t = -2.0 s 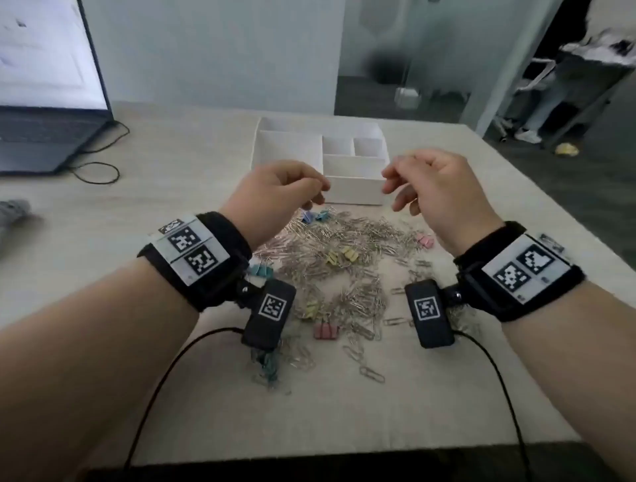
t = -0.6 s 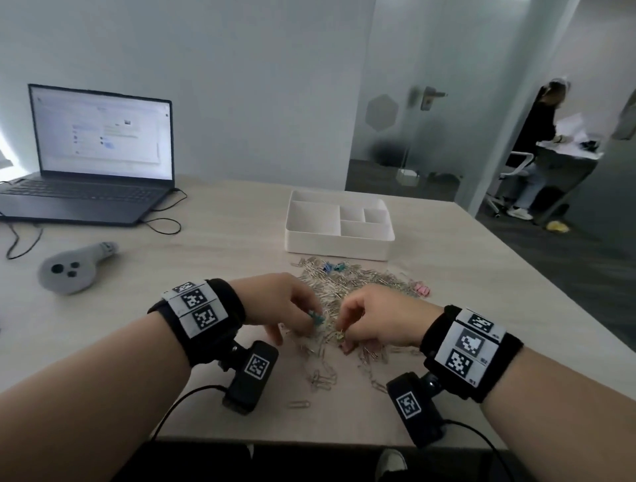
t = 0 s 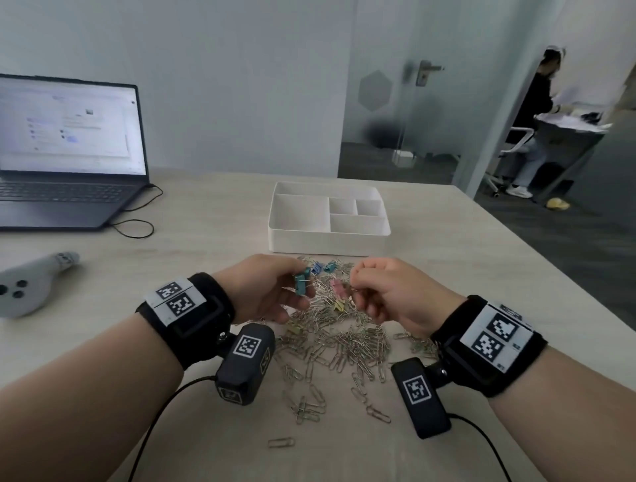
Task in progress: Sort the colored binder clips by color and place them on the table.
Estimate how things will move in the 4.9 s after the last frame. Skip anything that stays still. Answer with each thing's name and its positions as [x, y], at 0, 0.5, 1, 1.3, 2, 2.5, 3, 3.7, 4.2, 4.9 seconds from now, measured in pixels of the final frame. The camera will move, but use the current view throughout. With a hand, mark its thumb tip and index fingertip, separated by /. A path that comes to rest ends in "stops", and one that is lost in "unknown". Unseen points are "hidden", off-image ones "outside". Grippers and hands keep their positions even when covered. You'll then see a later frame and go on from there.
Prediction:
teal binder clip: [301, 284] [239, 266] [212, 269] [198, 271] [199, 267] [198, 272] [197, 266] [209, 272] stops
pink binder clip: [341, 289] [266, 263] [233, 258] [230, 265] [223, 280] stops
pink binder clip: hidden [252, 313] [252, 313] [252, 313] [252, 311] [247, 285] [234, 260] stops
teal binder clip: [275, 316] [275, 316] [275, 316] [275, 316] [275, 316] [263, 294] [238, 268] [244, 267] stops
left hand: [304, 267]/[311, 282] [244, 251]/[249, 260] [207, 263]/[209, 263] [219, 276]/[219, 268] [208, 272]/[213, 250] [213, 275]/[217, 261] [210, 270]/[209, 258] [336, 318]/[326, 306] [327, 302]/[332, 307] [347, 268]/[344, 281]
right hand: [351, 286]/[352, 288] [281, 259]/[282, 259] [235, 256]/[232, 251] [234, 274]/[227, 268] [255, 316]/[251, 299] [254, 286]/[251, 283] [239, 255]/[235, 253] [410, 263]/[412, 266] [413, 333]/[417, 327] [452, 269]/[446, 272]

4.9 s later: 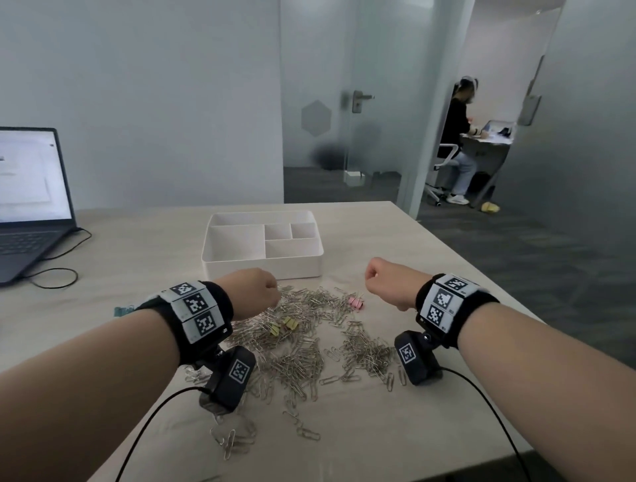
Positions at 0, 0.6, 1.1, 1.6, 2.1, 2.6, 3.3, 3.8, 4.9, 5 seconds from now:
pink binder clip: [355, 302] [354, 301] [398, 313] stops
yellow binder clip: hidden [364, 282] [379, 288] [393, 293] [407, 299] [407, 299] [407, 299] hidden hidden hidden
yellow binder clip: [291, 324] [291, 330] [293, 333] [325, 302] [422, 307] [426, 326] stops
yellow binder clip: [275, 330] [275, 330] [283, 335] [323, 327] [363, 318] hidden hidden hidden hidden hidden
blue binder clip: [254, 296] [254, 296] [254, 296] [254, 296] [254, 296] [254, 296] [254, 296] [254, 296] [277, 277] [284, 279]
teal binder clip: [268, 293] [268, 293] [268, 293] [268, 293] [268, 293] [268, 293] [268, 293] [268, 293] [293, 283] [300, 284]
left hand: [277, 293]/[276, 305] [287, 325]/[287, 323] [299, 324]/[305, 324] [332, 290]/[332, 291] [367, 311]/[360, 299] [386, 313]/[402, 305] [384, 321]/[392, 317] [256, 266]/[261, 268] [267, 274]/[274, 268] [272, 276]/[284, 270]
right hand: [375, 281]/[371, 284] [354, 294]/[362, 298] [399, 303]/[404, 304] [329, 303]/[327, 291] [422, 319]/[413, 298] [425, 309]/[419, 300] [420, 317]/[414, 317] [343, 277]/[343, 281] [299, 280]/[294, 274] [310, 285]/[305, 280]

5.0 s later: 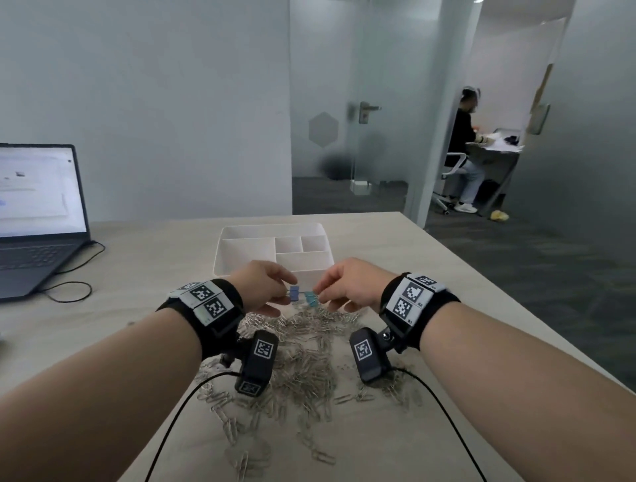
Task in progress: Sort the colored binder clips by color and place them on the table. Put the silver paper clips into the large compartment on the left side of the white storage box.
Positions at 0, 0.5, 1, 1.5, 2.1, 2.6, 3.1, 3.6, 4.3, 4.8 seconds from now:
blue binder clip: [294, 293] [343, 291] [378, 308] [414, 325] hidden hidden hidden hidden hidden hidden
teal binder clip: [311, 298] [355, 286] [403, 313] [427, 332] hidden hidden hidden hidden hidden hidden
pile of silver paper clips: [306, 360] [306, 360] [306, 360] [306, 360] [306, 360] [289, 355] [296, 350] [294, 366] stops
bunch of silver paper clips: hidden hidden hidden hidden hidden hidden hidden [277, 329] [243, 261] [240, 263]
left hand: [283, 290]/[295, 284] [334, 287]/[338, 280] [373, 299]/[374, 298] [322, 305]/[321, 310] [265, 349]/[248, 319] [240, 371]/[242, 322] [276, 359]/[261, 317] [265, 347]/[267, 334] [238, 257]/[239, 256] [240, 254]/[245, 252]
right hand: [320, 299]/[315, 294] [362, 293]/[359, 287] [408, 325]/[413, 316] [416, 310]/[419, 310] [397, 354]/[397, 329] [340, 366]/[327, 342] [317, 359]/[310, 307] [298, 345]/[294, 328] [262, 270]/[262, 261] [245, 257]/[248, 250]

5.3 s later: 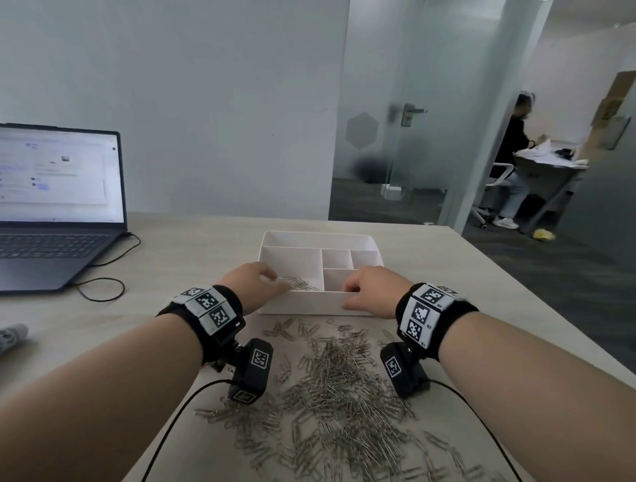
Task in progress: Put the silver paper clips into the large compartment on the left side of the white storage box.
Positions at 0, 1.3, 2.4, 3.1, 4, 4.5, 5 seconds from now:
pile of silver paper clips: [343, 398] [349, 400] [340, 422] [348, 420] [335, 426] [351, 415] [350, 427]
left hand: [288, 284]/[276, 279] [313, 357]/[319, 359] [295, 353]/[332, 355] [296, 371]/[293, 356] [254, 349]/[280, 339] [330, 362]/[320, 332] [330, 347]/[344, 336]
right hand: [342, 302]/[350, 304] [387, 367]/[368, 357] [399, 369]/[367, 361] outside/[485, 479] [426, 337]/[420, 345] [368, 347]/[369, 327] [374, 349]/[353, 343]

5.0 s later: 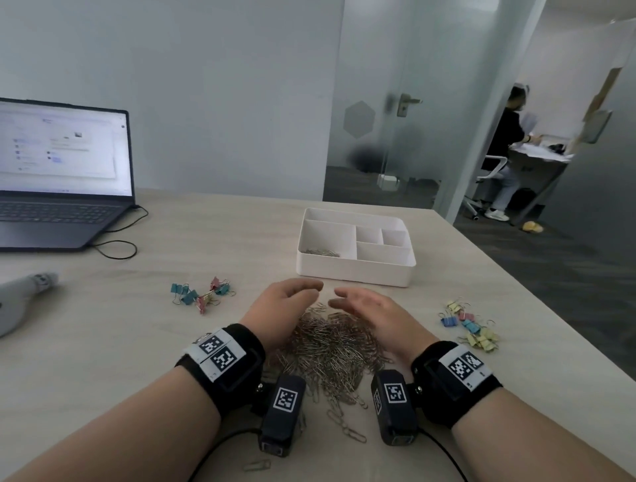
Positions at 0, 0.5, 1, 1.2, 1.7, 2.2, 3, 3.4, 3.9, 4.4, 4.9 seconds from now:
pile of silver paper clips: [328, 350] [317, 361] [320, 343] [315, 335] [327, 342] [330, 344] stops
bunch of silver paper clips: hidden hidden hidden hidden hidden hidden [326, 305] [328, 278] [330, 220] [327, 252] [327, 252]
left hand: [314, 289]/[326, 282] [284, 355]/[285, 381] [315, 358]/[323, 382] [302, 329]/[316, 347] [279, 309]/[276, 297] [311, 301]/[307, 282] [322, 315]/[322, 308] [323, 287]/[322, 292] [323, 228]/[315, 239] [322, 228]/[322, 238] [321, 255]/[326, 254]
right hand: [350, 291]/[334, 290] [366, 329]/[350, 366] [331, 341]/[326, 372] [338, 321]/[335, 343] [362, 297]/[358, 297] [349, 298]/[345, 296] [333, 316]/[332, 312] [339, 298]/[337, 293] [334, 237]/[335, 232] [335, 238]/[322, 236] [367, 263]/[366, 266]

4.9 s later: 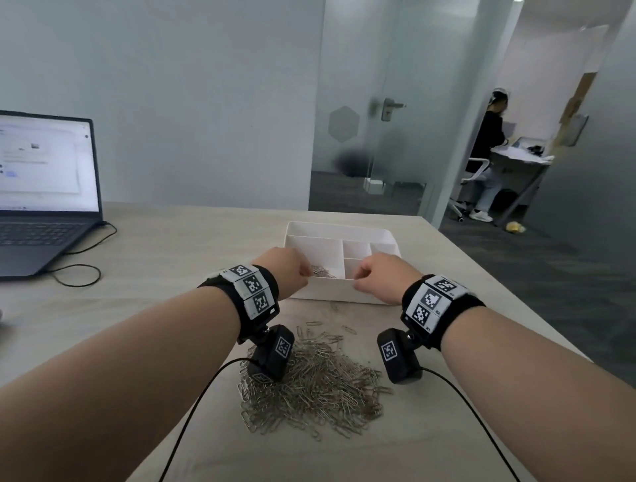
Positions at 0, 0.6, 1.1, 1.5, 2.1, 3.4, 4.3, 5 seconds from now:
bunch of silver paper clips: hidden hidden hidden hidden hidden [307, 343] [304, 293] [294, 298]
left hand: [306, 276]/[311, 274] [295, 285]/[301, 279] [298, 289]/[308, 274] [290, 297]/[305, 285] [271, 310]/[286, 313] [292, 335]/[292, 332] [291, 281]/[297, 284] [280, 424]/[288, 350]
right hand: [355, 283]/[355, 286] [346, 309]/[328, 309] [374, 308]/[349, 311] [362, 348]/[340, 351] [329, 350]/[312, 342] [325, 347]/[324, 340] [316, 287]/[319, 291] [349, 437]/[326, 360]

